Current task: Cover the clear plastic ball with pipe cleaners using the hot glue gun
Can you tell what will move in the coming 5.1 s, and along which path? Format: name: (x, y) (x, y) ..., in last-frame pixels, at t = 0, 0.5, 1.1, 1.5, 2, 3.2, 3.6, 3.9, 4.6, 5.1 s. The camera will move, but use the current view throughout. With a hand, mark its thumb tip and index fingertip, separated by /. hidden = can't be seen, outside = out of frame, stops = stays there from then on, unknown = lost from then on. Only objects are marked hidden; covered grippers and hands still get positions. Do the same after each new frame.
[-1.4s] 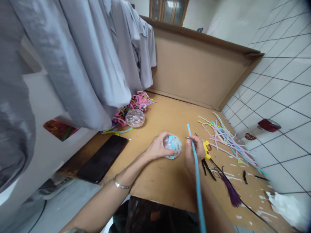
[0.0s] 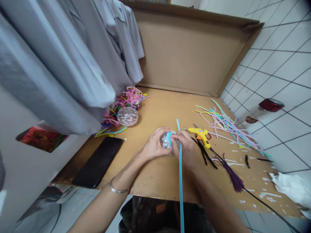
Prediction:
clear plastic ball with blue band: (168, 140) (168, 140) (167, 139) (164, 136) (165, 136) (167, 137) (167, 138) (167, 138) (168, 140) (169, 141)
long blue pipe cleaner: (181, 176) (201, 176) (186, 178) (192, 172) (170, 186) stops
yellow hot glue gun: (201, 135) (201, 135) (201, 135) (201, 135) (200, 133) (191, 128) (195, 128) (195, 130) (198, 134) (198, 134)
left hand: (171, 150)/(172, 133) (173, 147)/(169, 131) (172, 144)/(166, 130) (169, 138)/(162, 126) (171, 139)/(163, 127) (174, 142)/(167, 128) (174, 143)/(167, 129) (174, 142)/(167, 128) (176, 146)/(171, 130) (175, 148)/(172, 131)
right hand: (173, 138)/(169, 139) (185, 138)/(180, 134) (181, 140)/(176, 137) (182, 144)/(175, 143) (195, 133)/(203, 135) (189, 133)/(197, 130) (192, 132)/(200, 130) (194, 131)/(199, 132) (173, 133)/(171, 133) (173, 134)/(170, 136)

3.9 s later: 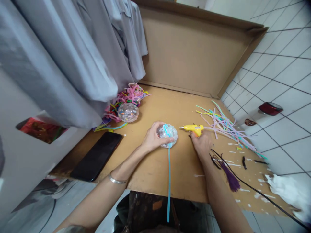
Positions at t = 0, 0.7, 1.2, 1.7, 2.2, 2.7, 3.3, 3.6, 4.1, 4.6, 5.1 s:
clear plastic ball with blue band: (167, 135) (168, 138) (169, 139) (168, 136) (168, 137) (169, 138) (170, 138) (169, 138) (169, 139) (170, 141) (173, 143)
left hand: (173, 140)/(167, 126) (175, 144)/(171, 128) (175, 146)/(172, 129) (175, 147)/(171, 127) (175, 147)/(173, 129) (175, 146)/(171, 129) (175, 147)/(172, 129) (175, 148)/(173, 130) (175, 149)/(174, 131) (175, 151)/(174, 132) (176, 158)/(178, 138)
right hand: (193, 131)/(198, 132) (173, 130)/(171, 131) (173, 132)/(170, 134) (174, 133)/(170, 136) (174, 133)/(170, 136) (178, 133)/(168, 130) (178, 135)/(169, 133) (177, 136)/(169, 135) (175, 138)/(168, 138) (177, 140)/(169, 140) (187, 136)/(179, 134)

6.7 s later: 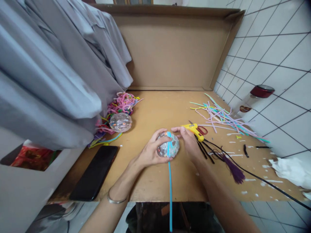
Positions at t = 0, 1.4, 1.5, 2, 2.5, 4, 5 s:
right hand: (182, 126)/(172, 132) (170, 137)/(167, 134) (170, 138)/(168, 135) (170, 139)/(168, 135) (170, 140)/(169, 134) (179, 132)/(169, 136) (180, 134)/(168, 138)

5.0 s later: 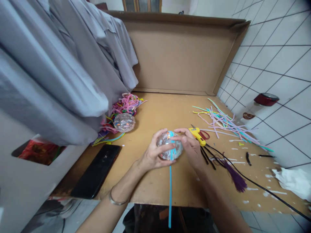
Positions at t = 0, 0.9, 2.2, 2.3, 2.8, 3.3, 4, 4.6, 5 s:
clear plastic ball with blue band: (170, 146) (175, 152) (172, 148) (173, 149) (170, 146) (173, 149) (171, 146) stops
left hand: (175, 161)/(175, 147) (178, 168)/(180, 157) (177, 166)/(173, 143) (177, 167)/(174, 144) (176, 161)/(174, 143) (178, 167)/(177, 149) (176, 162)/(174, 144) stops
right hand: (183, 138)/(171, 140) (187, 130)/(174, 137) (187, 129)/(172, 134) (187, 129)/(173, 135) (185, 135)/(171, 140) (187, 129)/(172, 136) (186, 136)/(172, 137) (179, 137)/(170, 141) (180, 136)/(171, 140)

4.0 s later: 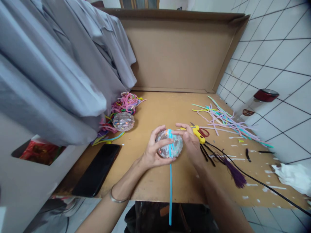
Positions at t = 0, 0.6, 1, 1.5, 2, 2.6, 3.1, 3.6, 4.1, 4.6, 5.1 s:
clear plastic ball with blue band: (169, 144) (168, 144) (168, 144) (169, 145) (171, 145) (171, 146) (160, 135) (150, 130) (151, 131) stops
left hand: (175, 159)/(173, 142) (174, 157)/(173, 141) (174, 158)/(172, 142) (174, 158)/(174, 144) (174, 159)/(176, 145) (174, 159)/(175, 146) (147, 131)/(157, 125) (136, 126)/(151, 121) (140, 128)/(155, 124) (140, 125)/(153, 123) (146, 130)/(142, 126)
right hand: (184, 133)/(171, 135) (177, 135)/(169, 139) (179, 133)/(170, 138) (179, 132)/(171, 137) (183, 126)/(173, 131) (184, 126)/(172, 131) (184, 131)/(173, 126) (162, 154)/(159, 133) (168, 145)/(164, 127) (160, 153)/(157, 131) (149, 158)/(149, 136)

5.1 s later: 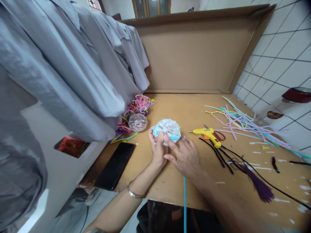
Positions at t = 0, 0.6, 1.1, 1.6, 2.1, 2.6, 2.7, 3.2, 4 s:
clear plastic ball with blue band: (167, 132) (161, 129) (181, 147) (186, 151) (183, 147) (179, 141) stops
left hand: (161, 131)/(156, 127) (148, 127)/(157, 120) (174, 155)/(163, 142) (190, 168)/(191, 155) (186, 161)/(188, 146) (185, 153)/(182, 136) stops
right hand: (162, 158)/(163, 137) (181, 145)/(174, 128) (209, 127)/(179, 137) (208, 129)/(186, 136) (202, 134)/(184, 139) (185, 140)/(181, 136) (185, 141)/(181, 139) (185, 140)/(181, 143) (189, 137)/(184, 137)

